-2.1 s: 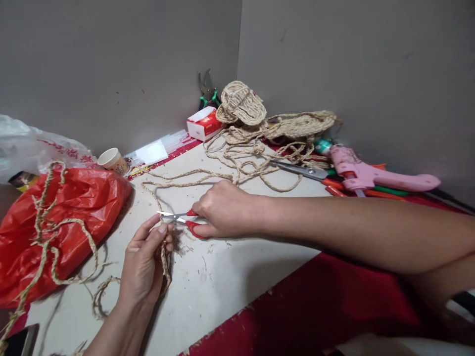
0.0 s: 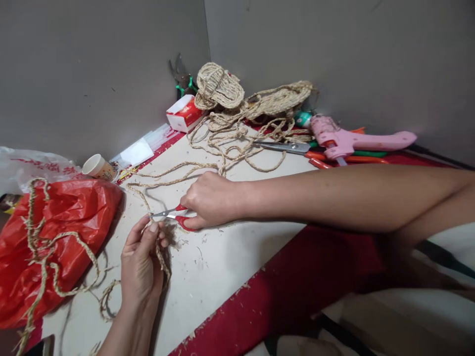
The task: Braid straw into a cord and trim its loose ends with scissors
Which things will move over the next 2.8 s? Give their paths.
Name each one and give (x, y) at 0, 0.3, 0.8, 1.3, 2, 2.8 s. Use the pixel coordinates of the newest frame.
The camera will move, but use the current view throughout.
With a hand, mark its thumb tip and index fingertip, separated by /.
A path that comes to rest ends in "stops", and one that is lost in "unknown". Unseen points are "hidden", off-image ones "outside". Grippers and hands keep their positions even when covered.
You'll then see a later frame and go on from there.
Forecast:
small red-handled scissors: (173, 215) (171, 212) (172, 215) (171, 213) (171, 199) (171, 205)
right hand: (183, 222)/(193, 209) (184, 216)/(192, 209) (184, 221)/(192, 207) (185, 217)/(191, 208) (181, 202)/(189, 199) (183, 211)/(191, 203)

